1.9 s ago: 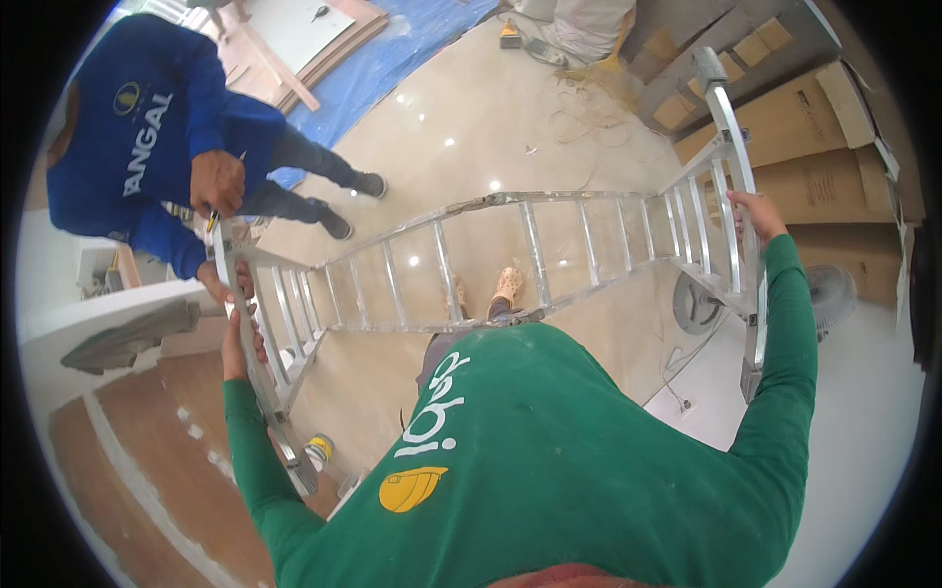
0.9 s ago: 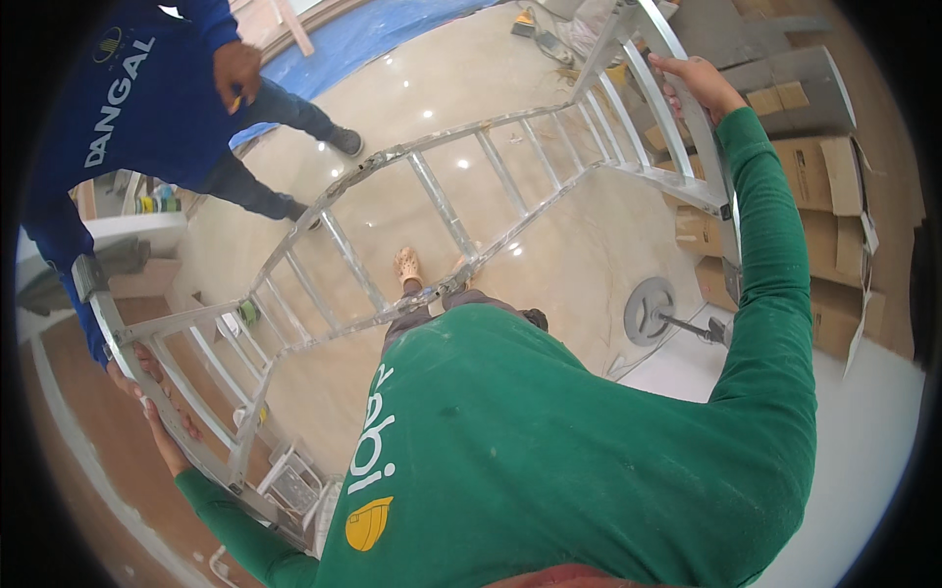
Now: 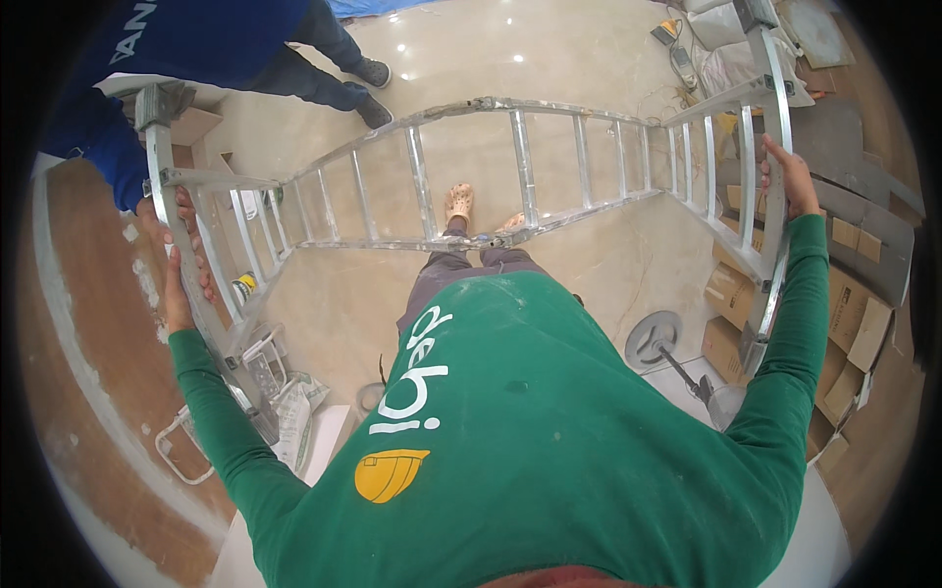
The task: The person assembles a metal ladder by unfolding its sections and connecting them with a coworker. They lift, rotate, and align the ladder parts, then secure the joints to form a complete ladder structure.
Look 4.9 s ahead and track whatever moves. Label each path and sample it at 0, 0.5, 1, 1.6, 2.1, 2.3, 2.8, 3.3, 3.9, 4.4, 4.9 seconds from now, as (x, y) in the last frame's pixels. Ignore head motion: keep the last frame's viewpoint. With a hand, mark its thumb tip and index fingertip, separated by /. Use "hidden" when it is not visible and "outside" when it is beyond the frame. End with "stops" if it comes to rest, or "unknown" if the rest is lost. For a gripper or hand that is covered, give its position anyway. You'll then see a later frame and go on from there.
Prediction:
aluminium multi-section folding ladder: (474, 172) (470, 171) (461, 175) (467, 177) (477, 175) (476, 177) (467, 187) (458, 185) (462, 231) (470, 184) (465, 146)
left hand: (175, 246)/(199, 250) (178, 255)/(205, 252) (185, 244)/(203, 256) (180, 257)/(191, 261) (222, 292)/(212, 283) (219, 287)/(208, 281) (214, 278)/(177, 270) (294, 363)/(299, 358) (269, 405)/(245, 402) (258, 384)/(235, 381) (238, 383)/(214, 380)
right hand: (764, 137)/(764, 151) (775, 147)/(771, 160) (822, 110)/(802, 111) (810, 90)/(810, 87) (762, 181)/(762, 175) (762, 176)/(763, 172) (691, 213)/(719, 202) (603, 373)/(608, 361) (626, 349)/(630, 336) (644, 363)/(647, 357) (630, 355)/(634, 347)

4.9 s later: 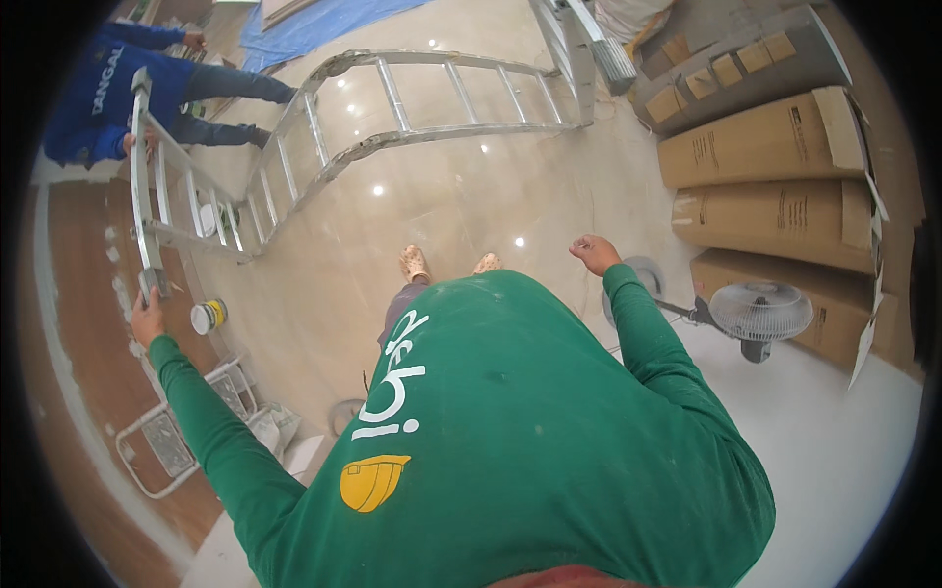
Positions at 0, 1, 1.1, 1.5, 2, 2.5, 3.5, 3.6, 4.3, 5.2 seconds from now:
aluminium multi-section folding ladder: (353, 103) (352, 105) (352, 105) (352, 105) (356, 100) (349, 111) (353, 98) (352, 96) (404, 96) (360, 105)
left hand: (151, 286)/(136, 292) (419, 202)/(409, 195) (447, 150)/(441, 145) outside/(534, 2) outside outside outside outside outside outside/(546, 8)
right hand: (571, 251)/(576, 247) (584, 246)/(585, 244) (573, 234)/(575, 230) (600, 225)/(605, 220) (617, 202)/(618, 200) (581, 83)/(583, 59) (559, 57)/(572, 46) (559, 60)/(572, 49) (557, 92)/(561, 82) (560, 104)/(568, 89)

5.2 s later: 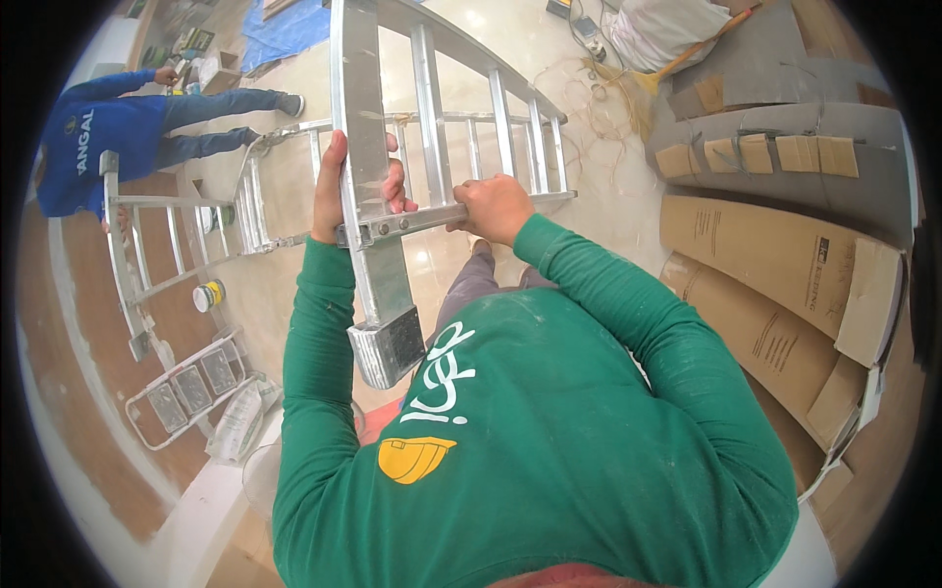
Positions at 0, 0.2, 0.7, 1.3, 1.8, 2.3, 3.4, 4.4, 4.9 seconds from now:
aluminium multi-section folding ladder: (287, 187) (285, 185) (283, 193) (283, 187) (286, 185) (293, 187) (292, 184) (302, 183) (309, 184)
left hand: (329, 131)/(396, 143) (339, 125)/(401, 138) (362, 111)/(418, 120) (352, 297)/(343, 286) (299, 255)/(286, 231) (303, 248)/(307, 243) (278, 183)/(265, 173) (287, 181)/(283, 181) (288, 178)/(285, 179)
right hand: (451, 231)/(469, 207) (456, 220)/(473, 199) (467, 208)/(480, 178) (283, 188)/(293, 170) (336, 233)/(341, 219) (341, 229)/(347, 227) (320, 130)/(326, 114) (326, 124)/(334, 109) (321, 118)/(327, 102)

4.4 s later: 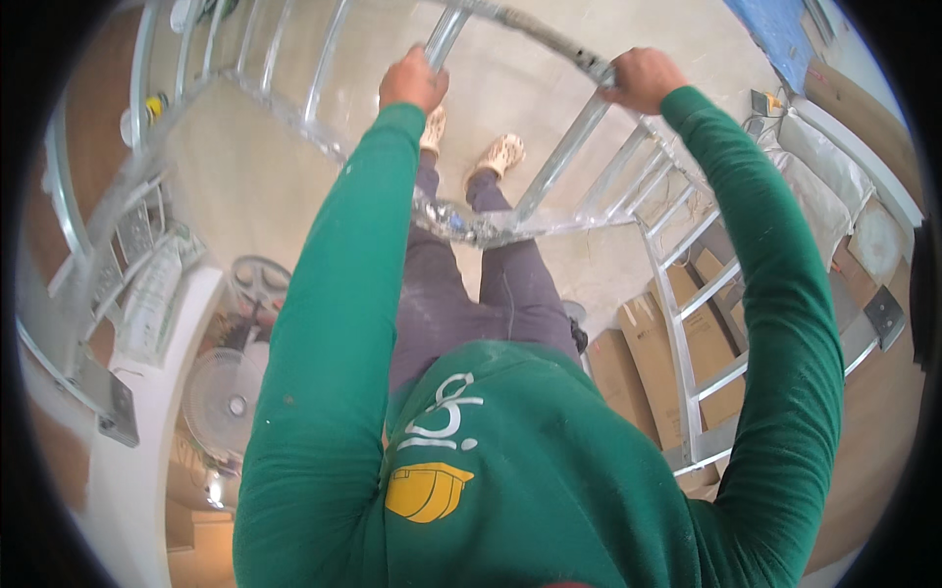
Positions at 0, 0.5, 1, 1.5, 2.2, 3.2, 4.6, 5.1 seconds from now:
aluminium multi-section folding ladder: (497, 125) (500, 129) (497, 118) (492, 119) (500, 192) (514, 193) (567, 297) (601, 327)
left hand: (441, 70)/(426, 58) (447, 66)/(431, 56) (450, 70)/(435, 63) (454, 70)/(418, 49) (442, 301)/(425, 252) (349, 198)/(308, 134) (381, 271)/(332, 224) (563, 352)/(594, 333)
right hand: (608, 93)/(630, 84) (621, 91)/(641, 77) (600, 95)/(619, 89) (751, 409)/(782, 425) (679, 351)/(703, 321) (601, 232)/(642, 232) (552, 351)/(588, 337) (589, 384)/(593, 375)

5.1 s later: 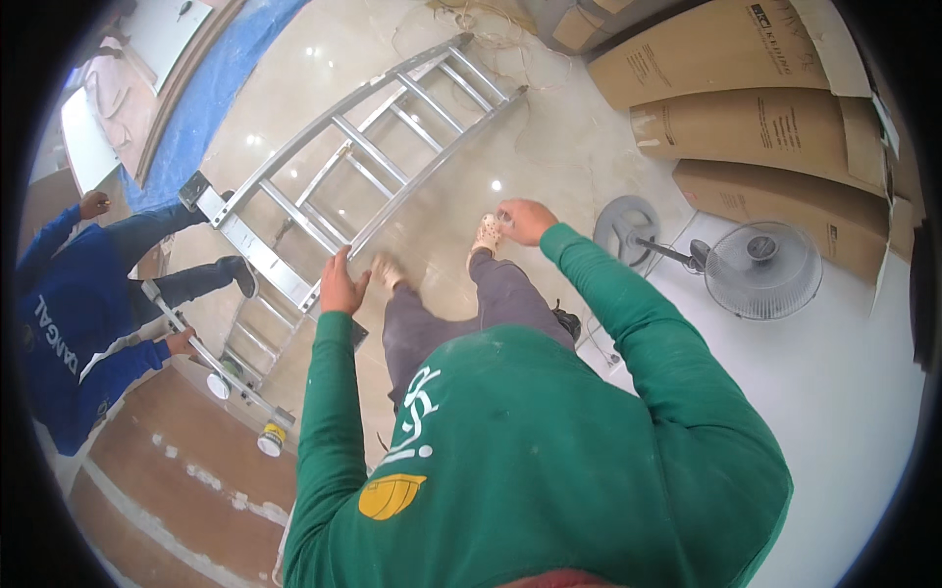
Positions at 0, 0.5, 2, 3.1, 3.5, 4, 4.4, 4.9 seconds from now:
aluminium multi-section folding ladder: (302, 257) (313, 215) (362, 147) (367, 137) (354, 161) (339, 170) (370, 125) (355, 123)
left hand: (366, 273)/(347, 245) (399, 205)/(382, 185) (473, 158)/(456, 164) (474, 155)/(460, 160) (481, 148)/(462, 153) (424, 68)/(402, 65) (417, 81)/(387, 96) (401, 89)/(372, 112)
right hand: (499, 230)/(502, 218) (589, 175)/(595, 173) (520, 101)/(530, 109) (465, 41)/(464, 35) (482, 24)/(489, 24) (453, 37)/(466, 50) (455, 47)/(460, 54) (451, 49)/(460, 60)

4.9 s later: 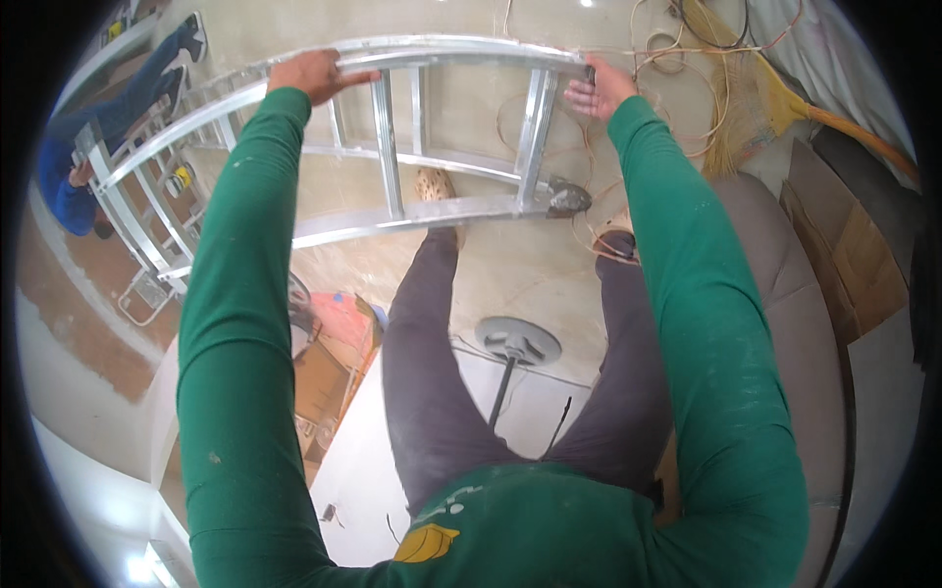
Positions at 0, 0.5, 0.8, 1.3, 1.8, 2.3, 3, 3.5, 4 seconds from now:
aluminium multi-section folding ladder: (258, 118) (247, 113) (230, 119) (277, 96) (284, 89) (121, 182) (104, 446) (135, 501) (143, 438)
left hand: (378, 80)/(327, 74) (266, 171)/(227, 202) (285, 167)/(286, 189) (272, 172)/(272, 184) (255, 240)/(257, 261) (312, 315)/(289, 293) outside outside/(200, 561) outside
right hand: (582, 52)/(580, 72) (601, 60)/(597, 86) (608, 63)/(603, 82) (595, 60)/(597, 81) (614, 65)/(616, 92) (195, 466)/(202, 412) (120, 470)/(144, 458) (120, 539)/(127, 490) unknown

